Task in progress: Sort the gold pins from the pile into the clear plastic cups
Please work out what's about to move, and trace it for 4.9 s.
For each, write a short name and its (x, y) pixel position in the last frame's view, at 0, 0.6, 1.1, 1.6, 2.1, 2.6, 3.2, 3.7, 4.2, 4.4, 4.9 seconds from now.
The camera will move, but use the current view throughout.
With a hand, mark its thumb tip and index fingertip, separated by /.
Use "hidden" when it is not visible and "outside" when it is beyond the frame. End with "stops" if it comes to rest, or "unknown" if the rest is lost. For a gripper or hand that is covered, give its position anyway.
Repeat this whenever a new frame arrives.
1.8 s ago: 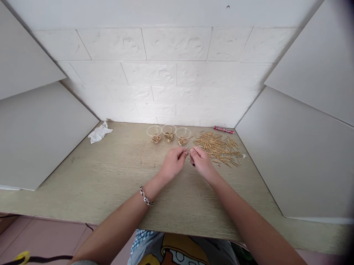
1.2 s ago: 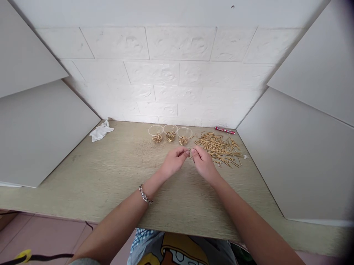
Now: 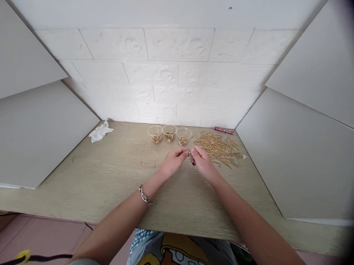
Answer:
left hand: (189, 152)/(190, 157) (187, 152)/(189, 157) (188, 152)/(190, 157) (188, 152)/(189, 156) (189, 152)/(190, 157) (189, 153)/(191, 157) (187, 149)/(186, 152) (185, 147)/(189, 153) (180, 143)/(183, 154) (178, 142)/(181, 152) (177, 141)/(180, 149)
right hand: (191, 149)/(193, 158) (191, 150)/(192, 158) (190, 150)/(191, 158) (192, 149)/(194, 158) (192, 149)/(193, 158) (191, 150)/(191, 158) (191, 150)/(187, 150) (189, 151)/(187, 150) (187, 153)/(188, 157) stops

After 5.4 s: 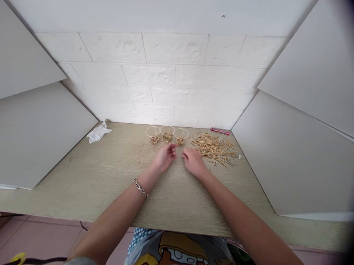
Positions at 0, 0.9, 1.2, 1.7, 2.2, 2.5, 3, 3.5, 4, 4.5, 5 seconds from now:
gold pin: (183, 154) (191, 147) (190, 149) (187, 153) (183, 152) (184, 151) (184, 152) (183, 153) (183, 153) (186, 151) (189, 149)
left hand: (172, 144)/(177, 146) (180, 151)/(183, 147) (184, 150)/(182, 150) (183, 149)/(185, 151) (184, 150)/(183, 153) (183, 149)/(184, 151) (183, 150)/(187, 153) (183, 150)/(187, 154) (183, 151)/(187, 154) (181, 148)/(183, 149) (182, 150)/(182, 151)
right hand: (184, 155)/(183, 158) (191, 146)/(191, 150) (191, 146)/(191, 148) (189, 150)/(188, 152) (185, 152)/(183, 151) (184, 156)/(180, 150) (183, 157)/(182, 152) (183, 158)/(181, 151) (183, 158)/(181, 152) (186, 153)/(190, 156) (191, 146)/(194, 155)

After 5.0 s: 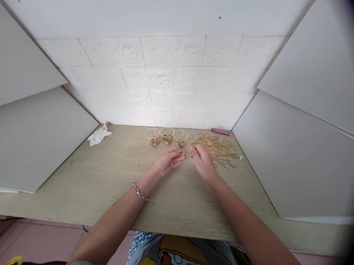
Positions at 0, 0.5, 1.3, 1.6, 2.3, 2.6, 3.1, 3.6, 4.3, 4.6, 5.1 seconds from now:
left hand: (182, 152)/(182, 153) (182, 150)/(179, 158) (184, 154)/(184, 152) (182, 152)/(184, 152) (184, 154)/(183, 150) (184, 154)/(182, 151) (184, 154)/(182, 151) (183, 153)/(180, 155) (184, 153)/(174, 155) stops
right hand: (191, 148)/(194, 156) (193, 147)/(196, 157) (194, 146)/(194, 154) (196, 145)/(200, 159) (189, 152)/(186, 152) (189, 152)/(186, 153) stops

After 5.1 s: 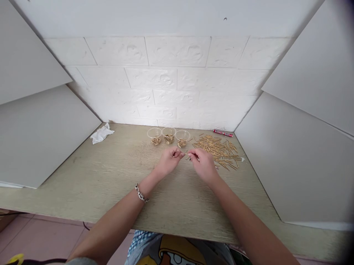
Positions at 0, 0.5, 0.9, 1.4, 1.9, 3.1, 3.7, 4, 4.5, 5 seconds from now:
left hand: (185, 154)/(174, 157) (185, 153)/(174, 156) (185, 151)/(176, 153) (186, 152)/(177, 153) (187, 150)/(184, 158) (186, 151)/(183, 161) (187, 151)/(184, 160) (185, 151)/(186, 158) (181, 150)/(184, 154) (181, 150)/(184, 154)
right hand: (190, 154)/(187, 156) (190, 153)/(187, 155) (190, 152)/(187, 153) (188, 155)/(185, 155) (188, 155)/(187, 157) (191, 151)/(192, 161) (190, 150)/(190, 160) (189, 151)/(192, 160) (184, 158)/(186, 162) (184, 160)/(184, 163)

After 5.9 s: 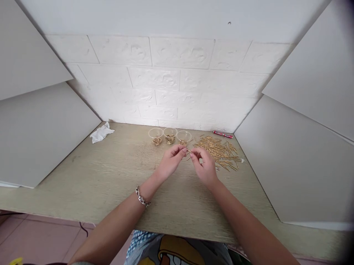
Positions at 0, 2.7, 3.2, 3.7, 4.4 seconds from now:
gold pin: (189, 152) (191, 128) hidden hidden hidden
left hand: (187, 150)/(187, 152) (165, 137)/(170, 140) (159, 141)/(155, 139) (158, 136)/(155, 136) (159, 128)/(155, 131)
right hand: (192, 155)/(190, 153) (193, 131)/(191, 131) (171, 133)/(171, 133) (169, 134)/(168, 134) (186, 147)/(189, 154)

